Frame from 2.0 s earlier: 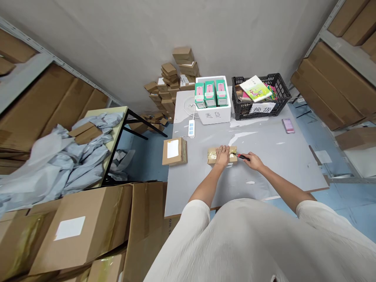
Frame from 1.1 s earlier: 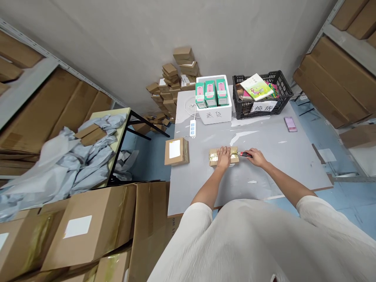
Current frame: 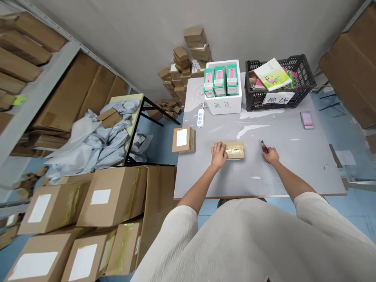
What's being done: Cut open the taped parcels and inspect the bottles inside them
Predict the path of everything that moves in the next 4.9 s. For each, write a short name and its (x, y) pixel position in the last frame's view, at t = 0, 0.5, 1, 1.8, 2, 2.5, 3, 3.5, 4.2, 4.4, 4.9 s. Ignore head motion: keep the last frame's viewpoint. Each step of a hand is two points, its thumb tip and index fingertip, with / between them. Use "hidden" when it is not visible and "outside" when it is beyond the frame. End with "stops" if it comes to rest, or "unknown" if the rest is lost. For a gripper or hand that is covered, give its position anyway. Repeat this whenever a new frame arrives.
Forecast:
red and black utility knife: (264, 148) (262, 147) (257, 152) stops
left hand: (224, 153)/(226, 146) (222, 156)/(223, 148) (217, 154)/(216, 144) (219, 154)/(218, 148) (219, 154)/(220, 151) (217, 154)/(218, 155) (219, 165)/(221, 159) (220, 164)/(222, 158) (221, 163)/(224, 158) (221, 163)/(225, 157) (221, 163)/(225, 155)
right hand: (263, 152)/(266, 150) (260, 152)/(264, 148) (243, 150)/(241, 141) (244, 140)/(245, 138) (244, 136)/(245, 135) (242, 142)/(242, 142) (242, 147)/(242, 141) (238, 150)/(242, 140) unknown

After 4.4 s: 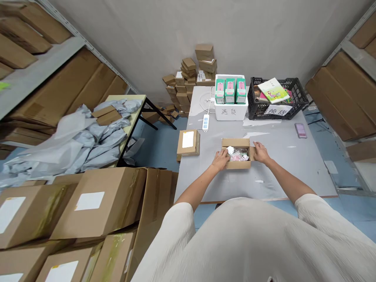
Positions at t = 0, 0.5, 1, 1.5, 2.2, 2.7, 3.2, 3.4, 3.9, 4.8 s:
crumpled white paper wad: (230, 150) (230, 150) (230, 150) (230, 150) (230, 150) hidden hidden hidden hidden (238, 136)
left hand: (226, 166)/(230, 160) (227, 166)/(231, 158) (224, 165)/(221, 150) (225, 165)/(225, 144) stops
right hand: (255, 154)/(253, 142) (250, 155)/(246, 144) (250, 153)/(246, 145) (250, 153)/(246, 145) (231, 160)/(226, 160) (231, 158)/(227, 158) (229, 159)/(227, 155) (226, 158)/(226, 155) (225, 155)/(227, 151) (234, 156)/(232, 155)

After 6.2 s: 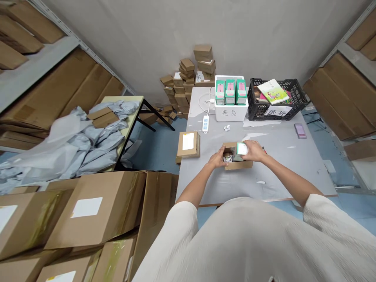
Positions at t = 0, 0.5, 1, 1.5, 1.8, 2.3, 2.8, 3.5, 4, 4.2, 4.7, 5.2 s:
small taped cardboard parcel: (237, 156) (237, 149) (237, 138) stops
green and white product carton: (240, 150) (249, 140) (252, 141) (252, 144) (247, 151) (242, 158) (242, 162) (243, 163) stops
left hand: (228, 166)/(226, 145) (231, 159)/(224, 141) (232, 149)/(226, 134) (236, 155)/(233, 138) (237, 158)/(234, 143) (238, 165)/(240, 152) (244, 169)/(239, 155) (243, 169)/(241, 158) (242, 169)/(242, 158) (241, 168)/(242, 157) (241, 168)/(242, 157) (244, 170)/(243, 158)
right hand: (242, 156)/(241, 145) (255, 138)/(258, 135) (259, 139)/(261, 140) (260, 142)/(258, 144) (255, 147)/(250, 149) (245, 164)/(244, 148) (246, 167)/(241, 156) (245, 166)/(244, 157) (245, 166)/(244, 160) (246, 165)/(244, 158) (248, 167)/(242, 158) (250, 169)/(244, 157)

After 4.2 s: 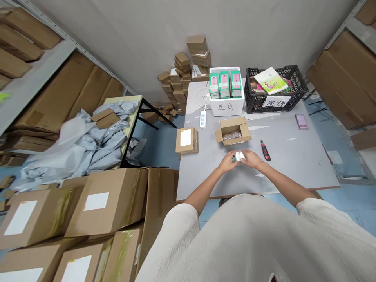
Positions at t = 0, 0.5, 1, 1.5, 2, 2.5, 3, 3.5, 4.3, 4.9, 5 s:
red and black utility knife: (266, 150) (266, 150) (266, 150) (266, 150) (266, 150) (266, 150) (266, 150) (267, 145) (254, 154) (241, 158) (241, 158)
left hand: (238, 162)/(238, 151) (238, 163)/(239, 152) (241, 164)/(240, 153) (234, 159)/(232, 147) (232, 168)/(231, 157) (231, 166)/(231, 156) (234, 162)/(234, 150) (242, 164)/(241, 152) (239, 162)/(235, 152) stops
right hand: (243, 159)/(241, 152) (245, 161)/(239, 152) (247, 162)/(241, 151) (250, 162)/(246, 148) (242, 159)/(240, 140) (244, 158)/(242, 142) (256, 159)/(255, 151) (262, 155)/(266, 150) (255, 156)/(254, 158) (248, 159)/(248, 160) (247, 159)/(248, 160)

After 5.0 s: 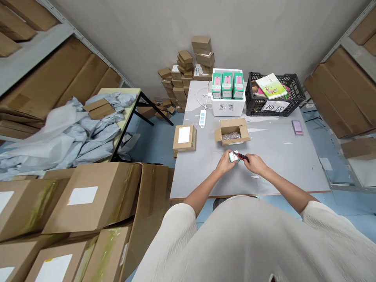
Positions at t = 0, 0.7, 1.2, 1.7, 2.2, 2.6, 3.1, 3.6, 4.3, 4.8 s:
red and black utility knife: (241, 157) (246, 157) (264, 147) (263, 152) stops
left hand: (236, 162)/(233, 152) (237, 161)/(236, 152) (236, 162)/(234, 153) (234, 164)/(234, 155) (234, 164)/(233, 156) (232, 158)/(228, 149) (227, 158)/(222, 147) (238, 160)/(236, 147) (237, 160)/(236, 152) (239, 163)/(239, 154)
right hand: (245, 159)/(245, 161) (249, 159)/(250, 162) (265, 152)/(264, 153) (261, 160)/(263, 156) (263, 161)/(263, 157) (247, 161)/(247, 152) (241, 152)/(242, 139) (237, 159)/(235, 149) (239, 157)/(239, 154) (245, 149)/(241, 145)

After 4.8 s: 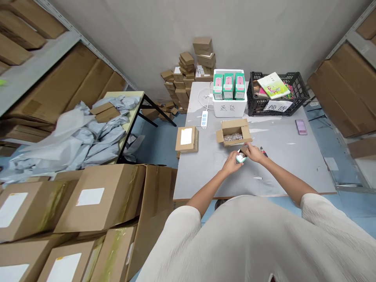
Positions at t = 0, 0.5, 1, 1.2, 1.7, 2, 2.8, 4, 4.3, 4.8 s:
left hand: (241, 164)/(241, 155) (242, 165)/(241, 156) (236, 162)/(237, 159) (236, 165)/(239, 155) (239, 167)/(240, 155) (239, 168)/(238, 157) (232, 159)/(234, 155) (245, 166)/(241, 150) stops
right hand: (248, 150)/(243, 146) (247, 151)/(244, 153) (245, 154)/(241, 152) (246, 156)/(241, 154) (243, 159)/(243, 159) (244, 161)/(243, 160) (249, 160)/(238, 153) (245, 158)/(244, 156) (241, 160)/(243, 156) (239, 158)/(241, 153)

